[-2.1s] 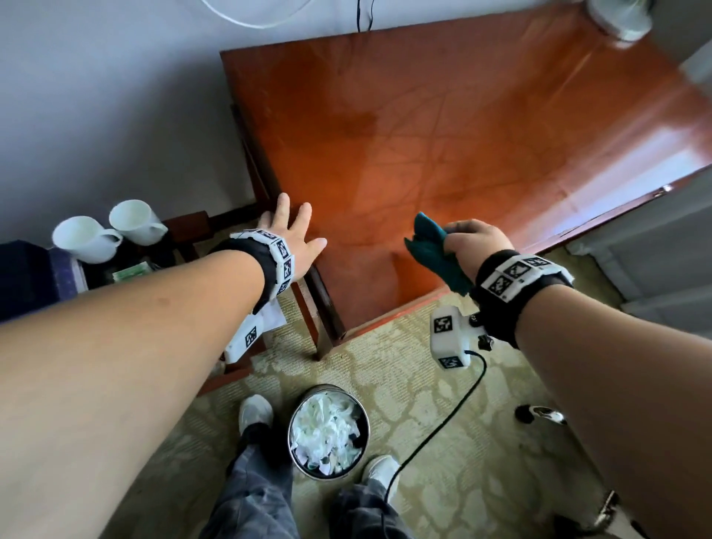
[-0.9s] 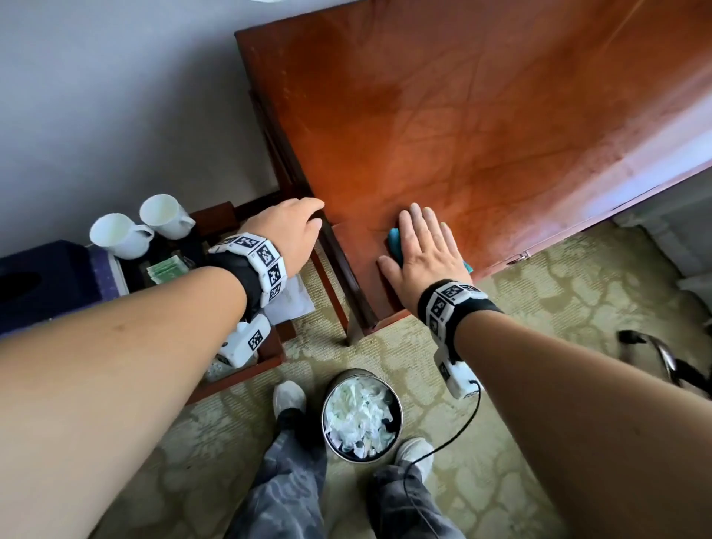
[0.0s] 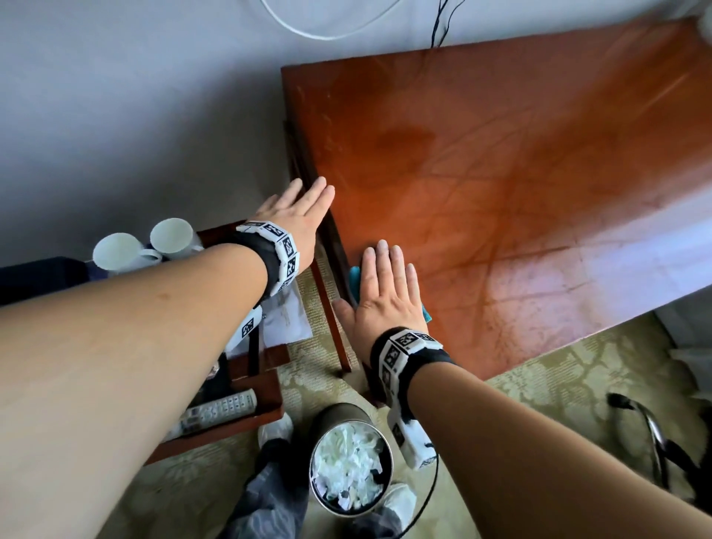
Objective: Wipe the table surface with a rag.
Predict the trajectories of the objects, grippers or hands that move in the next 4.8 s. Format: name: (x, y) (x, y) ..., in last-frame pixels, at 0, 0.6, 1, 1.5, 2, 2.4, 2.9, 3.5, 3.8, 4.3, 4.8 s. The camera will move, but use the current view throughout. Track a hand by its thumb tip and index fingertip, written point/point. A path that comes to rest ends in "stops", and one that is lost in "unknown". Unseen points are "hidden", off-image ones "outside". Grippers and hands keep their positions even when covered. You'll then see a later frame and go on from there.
teal rag: (384, 293) (356, 208) (332, 129) (302, 65) (319, 115) (349, 69) (302, 85) (354, 206) (360, 271) (415, 371) (488, 334)
left hand: (298, 232)/(329, 183) (287, 167)/(311, 135) (283, 127)/(288, 105) (311, 129)/(290, 126) (296, 150)/(287, 162) (320, 132)/(298, 153) (314, 140)/(287, 121) (315, 139)/(309, 108) (329, 179)/(318, 140) (372, 285)/(346, 228) (451, 275)/(439, 217)
right hand: (338, 294)/(372, 247) (311, 214)/(343, 169) (296, 140)/(311, 99) (276, 73)/(287, 44) (288, 123)/(300, 88) (318, 80)/(337, 49) (268, 91)/(284, 60) (308, 201)/(341, 167) (309, 271)/(343, 230) (368, 371)/(407, 320) (450, 329)/(485, 292)

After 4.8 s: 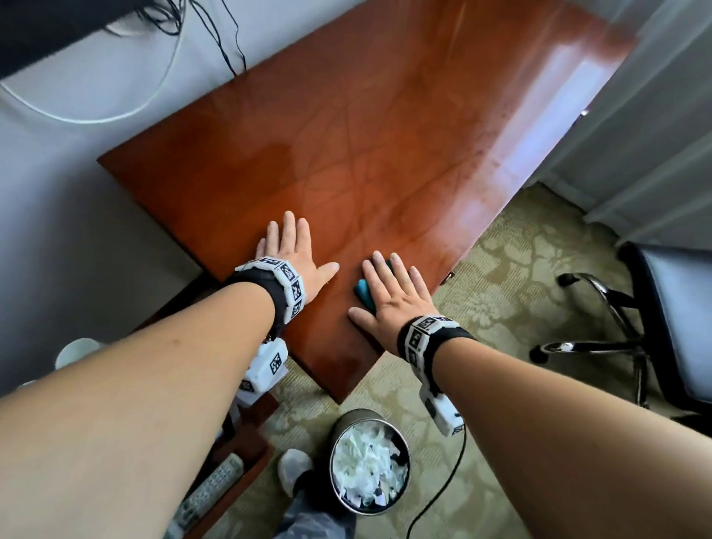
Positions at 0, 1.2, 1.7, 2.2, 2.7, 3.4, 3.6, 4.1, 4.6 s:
teal rag: (385, 293) (469, 177) (552, 178) outside hidden hidden hidden hidden outside
left hand: (333, 262)/(300, 219) (416, 220)/(374, 189) (424, 218)/(381, 182) outside unknown
right hand: (351, 307)/(368, 260) (456, 182)/(448, 156) (560, 152)/(544, 148) outside unknown

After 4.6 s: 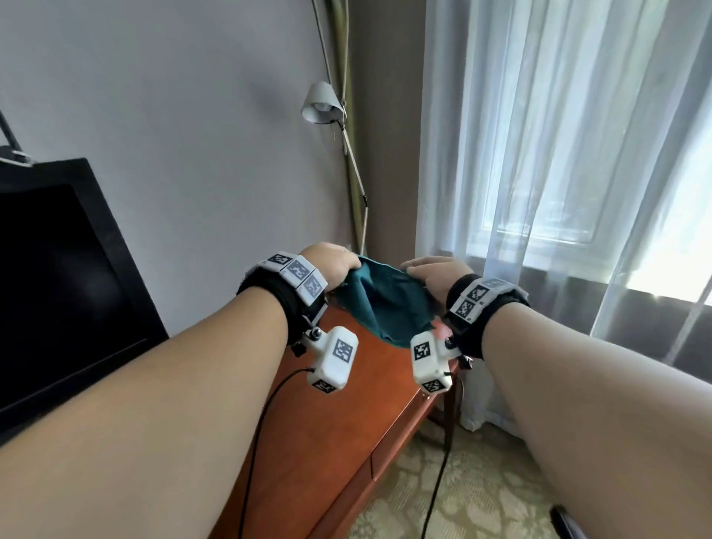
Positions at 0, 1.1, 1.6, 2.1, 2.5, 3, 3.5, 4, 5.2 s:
teal rag: (385, 300) (330, 267) (335, 284) (350, 291) (360, 341) (360, 344) (360, 347) (359, 348) (348, 346)
left hand: (358, 266)/(355, 266) (322, 252)/(319, 248) (312, 275)/(312, 272) (326, 290)/(328, 286) (338, 353)/(339, 353) (332, 341)/(333, 346) (331, 337)/(331, 342) (330, 343)/(326, 346) (343, 350)/(339, 352)
right hand: (409, 275)/(399, 273) (351, 259)/(356, 260) (363, 263)/(365, 260) (379, 279)/(379, 277) (390, 341)/(393, 342) (389, 334)/(387, 336) (388, 334)/(385, 335) (385, 334)/(382, 334) (354, 335)/(352, 335)

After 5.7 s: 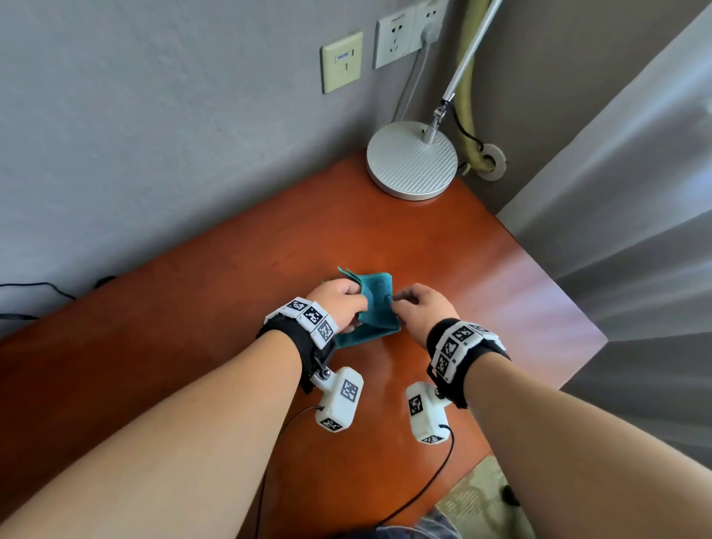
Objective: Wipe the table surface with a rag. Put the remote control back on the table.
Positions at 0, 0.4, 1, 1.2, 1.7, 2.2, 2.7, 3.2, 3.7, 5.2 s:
teal rag: (373, 307) (393, 290) (377, 300) (384, 317) (409, 266) (399, 336) (397, 322) (407, 333) (556, 325) hidden
left hand: (364, 306)/(366, 306) (385, 276)/(411, 276) (345, 292)/(355, 285) (347, 275)/(346, 269) (370, 274)/(366, 267) (371, 340)/(369, 339) (366, 298)/(365, 300) (408, 330)/(388, 330) (534, 320)/(533, 302) (110, 336)/(15, 265)
right hand: (395, 303)/(394, 300) (421, 288)/(395, 236) (407, 280)/(392, 264) (423, 282)/(407, 269) (451, 269)/(441, 271) (435, 348)/(426, 347) (429, 305)/(430, 303) (417, 334)/(424, 327) (573, 335)/(579, 330) (272, 290)/(299, 207)

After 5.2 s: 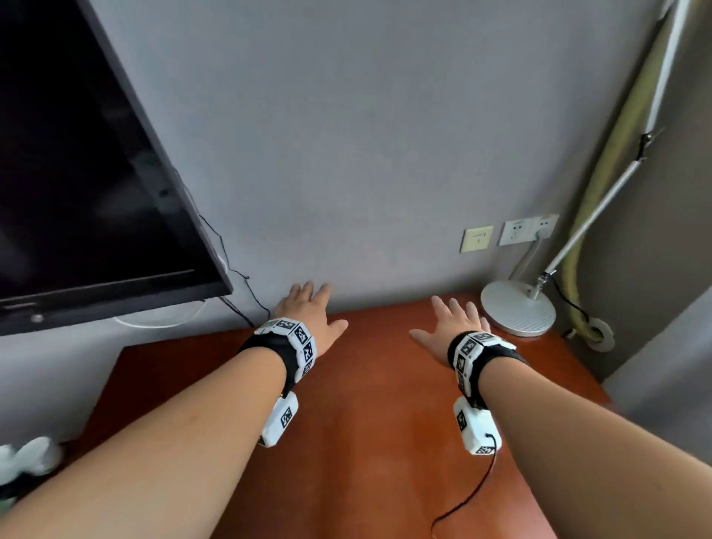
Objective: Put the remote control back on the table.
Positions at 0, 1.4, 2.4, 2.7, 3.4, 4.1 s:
left hand: (344, 317)/(324, 280) outside outside outside outside outside
right hand: (412, 328)/(436, 296) outside/(47, 470) outside outside outside outside

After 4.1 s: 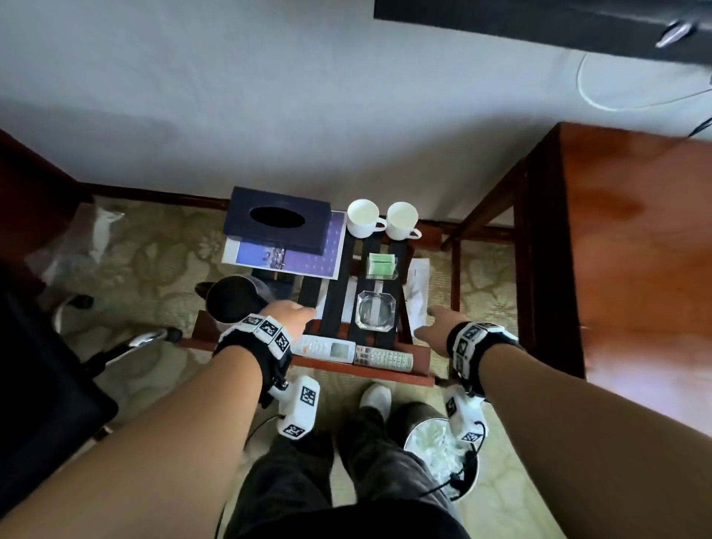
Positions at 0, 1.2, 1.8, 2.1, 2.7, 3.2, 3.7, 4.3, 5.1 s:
white remote with display: (326, 349) (328, 348) (332, 349) (337, 345) (435, 194) hidden hidden hidden outside
grey TV remote: (384, 358) (386, 358) (390, 359) (392, 348) (568, 274) hidden hidden hidden outside
left hand: (312, 308)/(305, 316) (300, 343)/(306, 342) (318, 345)/(315, 350) (335, 338)/(323, 345) (404, 197)/(390, 202) unknown
right hand: (418, 328)/(433, 306) (397, 354)/(411, 354) (400, 354)/(407, 351) (398, 341)/(402, 344) (588, 274)/(591, 288) unknown

